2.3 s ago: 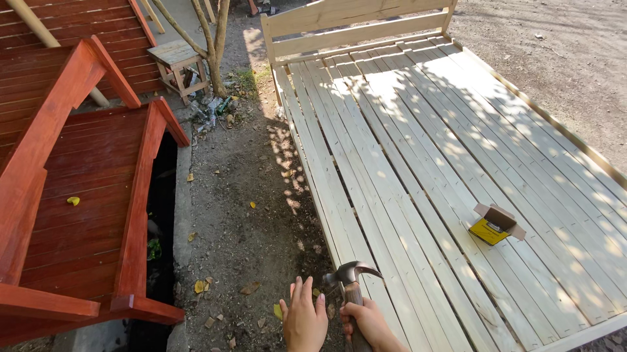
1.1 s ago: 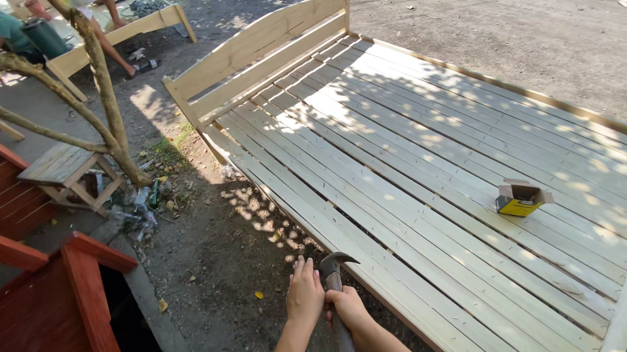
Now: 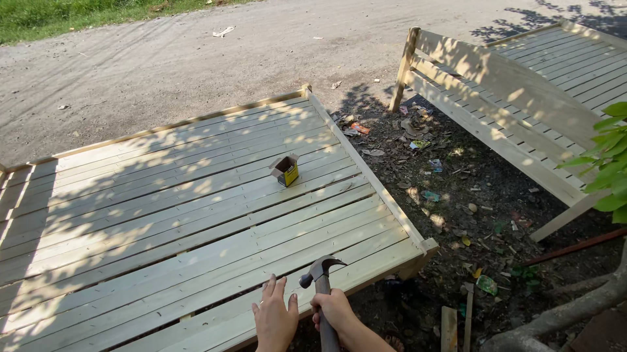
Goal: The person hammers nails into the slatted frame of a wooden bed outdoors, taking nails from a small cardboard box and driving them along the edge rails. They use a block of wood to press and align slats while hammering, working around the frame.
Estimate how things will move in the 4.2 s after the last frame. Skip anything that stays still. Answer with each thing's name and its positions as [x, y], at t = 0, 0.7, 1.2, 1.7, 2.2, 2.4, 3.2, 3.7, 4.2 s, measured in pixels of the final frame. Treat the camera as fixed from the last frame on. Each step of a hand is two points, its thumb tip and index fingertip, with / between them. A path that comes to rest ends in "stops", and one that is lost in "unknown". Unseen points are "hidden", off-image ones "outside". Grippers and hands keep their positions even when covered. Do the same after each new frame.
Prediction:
claw hammer with dark wooden handle: [323, 289] [490, 203] [538, 141] [545, 74] [584, 64] [574, 65] [493, 54] [467, 72] [463, 77]
left hand: [295, 295]/[282, 277] [440, 192]/[432, 176] [500, 143]/[495, 125] [516, 99]/[516, 91] [529, 72]/[526, 65] [519, 68]/[517, 65] [475, 61]/[472, 62] [455, 76]/[453, 77] [443, 76]/[445, 70]
right hand: [313, 299]/[317, 302] [477, 206]/[481, 209] [526, 143]/[530, 144] [547, 66]/[546, 69] [576, 63]/[576, 65] [567, 65]/[566, 67] [491, 54]/[490, 57] [467, 71]/[465, 75] [458, 75]/[458, 80]

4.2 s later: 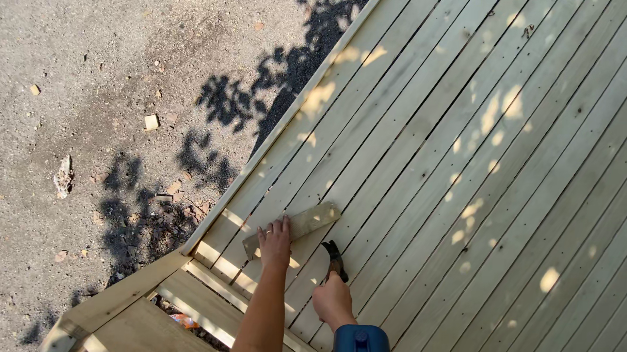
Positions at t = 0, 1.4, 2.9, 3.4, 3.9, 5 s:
claw hammer with dark wooden handle: [336, 265] outside outside outside outside outside
wedge-shaped wooden block: [293, 229] outside outside outside outside outside
left hand: [286, 235]/[285, 207] outside outside outside outside outside
right hand: [322, 289]/[326, 283] outside outside outside outside outside

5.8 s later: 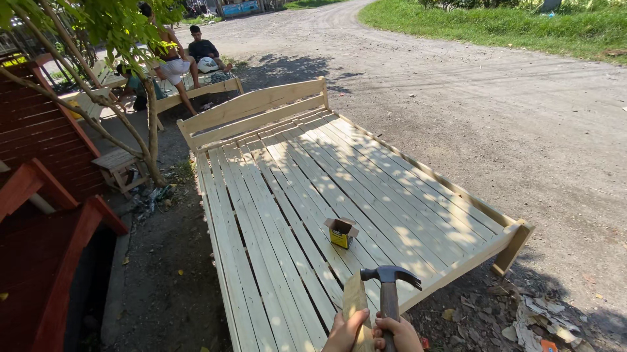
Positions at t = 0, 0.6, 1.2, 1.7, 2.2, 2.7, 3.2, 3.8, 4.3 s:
claw hammer with dark wooden handle: [389, 300] [325, 260] [275, 234] [242, 239] [213, 257] [205, 227] [217, 187] [222, 178] [232, 214]
wedge-shaped wooden block: [357, 313] [286, 272] [246, 240] [202, 263] [191, 279] [173, 241] [182, 204] [192, 200] [204, 228]
left hand: [363, 312]/[358, 315] [289, 269]/[287, 276] [252, 239]/[246, 244] [202, 250]/[203, 260] [192, 267]/[196, 274] [174, 229]/[176, 238] [178, 194]/[185, 201] [195, 191]/[199, 202] [207, 219]/[212, 229]
right hand: [380, 320]/[379, 315] [315, 275]/[318, 274] [267, 245]/[267, 245] [232, 246]/[237, 247] [201, 266]/[205, 269] [196, 230]/[201, 232] [208, 189]/[212, 191] [213, 182]/[218, 184] [227, 214]/[229, 219]

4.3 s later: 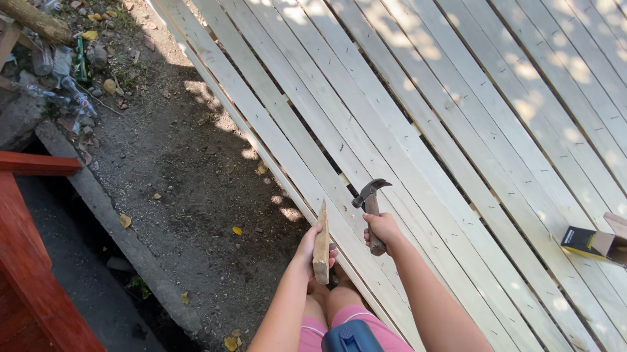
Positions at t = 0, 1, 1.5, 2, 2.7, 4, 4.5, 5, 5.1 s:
claw hammer with dark wooden handle: [372, 210] [363, 197] [368, 202] [399, 210] [387, 207] [402, 233] [400, 227] [404, 209] [398, 204]
wedge-shaped wooden block: [321, 244] [333, 237] [352, 253] [375, 230] [372, 242] [357, 223] stops
left hand: [319, 224]/[332, 238] [321, 215]/[341, 212] [334, 223]/[345, 216] [358, 202]/[351, 208] [380, 211]/[367, 202] [359, 203]/[350, 198] [358, 205]/[346, 200] [346, 222]/[331, 197] [339, 223]/[325, 200]
right hand: [365, 215]/[368, 221] [367, 206]/[370, 201] [367, 210]/[372, 206] [397, 226]/[398, 221] [381, 228]/[384, 212] [402, 247]/[411, 252] [400, 243]/[403, 247] [394, 218]/[399, 219] [391, 214]/[394, 216]

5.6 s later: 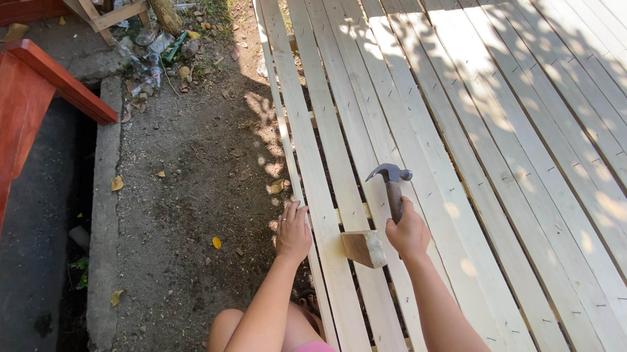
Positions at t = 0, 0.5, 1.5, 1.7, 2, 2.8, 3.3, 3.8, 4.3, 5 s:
wedge-shaped wooden block: [362, 247] [362, 247] [362, 247] [362, 247] [362, 247] [362, 247] [438, 264] [417, 291] stops
left hand: [304, 222]/[304, 207] [307, 192]/[314, 186] [303, 223]/[326, 212] [307, 224]/[328, 214] [310, 222]/[330, 209] [317, 211]/[333, 205] [316, 212]/[330, 206] stops
right hand: [390, 219]/[404, 197] [302, 205]/[338, 193] [295, 225]/[335, 215] [294, 225]/[333, 217] [295, 225]/[333, 216] [332, 257]/[351, 285] [420, 283]/[435, 282] [322, 239]/[338, 234] [323, 239]/[339, 233] [339, 240]/[346, 228]

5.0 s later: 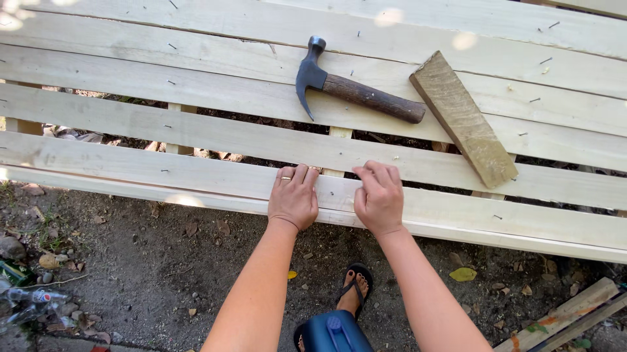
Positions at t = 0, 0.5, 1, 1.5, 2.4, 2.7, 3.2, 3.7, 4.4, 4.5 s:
claw hammer with dark wooden handle: [349, 90] [349, 90] [349, 90] [349, 90] [349, 90] [349, 90] [349, 90] [360, 89] [396, 249] [439, 261]
wedge-shaped wooden block: [462, 119] [462, 119] [470, 111] [396, 177] [319, 140] [309, 144] [334, 162] [335, 165] [323, 164] [323, 162]
left hand: [312, 193]/[313, 175] [314, 193]/[313, 175] [314, 194]/[314, 175] [316, 195]/[316, 169] [282, 182]/[284, 164] [275, 175]/[283, 164] [333, 178]/[310, 144] [332, 183]/[306, 160] [328, 175]/[302, 158] [326, 177]/[302, 157]
right hand: [366, 185]/[356, 169] [407, 113]/[440, 74] [439, 138]/[487, 115] [356, 182]/[368, 150] [310, 172]/[313, 147] [301, 174]/[303, 148] [325, 182]/[314, 159] [365, 116]/[388, 103] [397, 287]/[403, 281] [414, 306]/[416, 290]

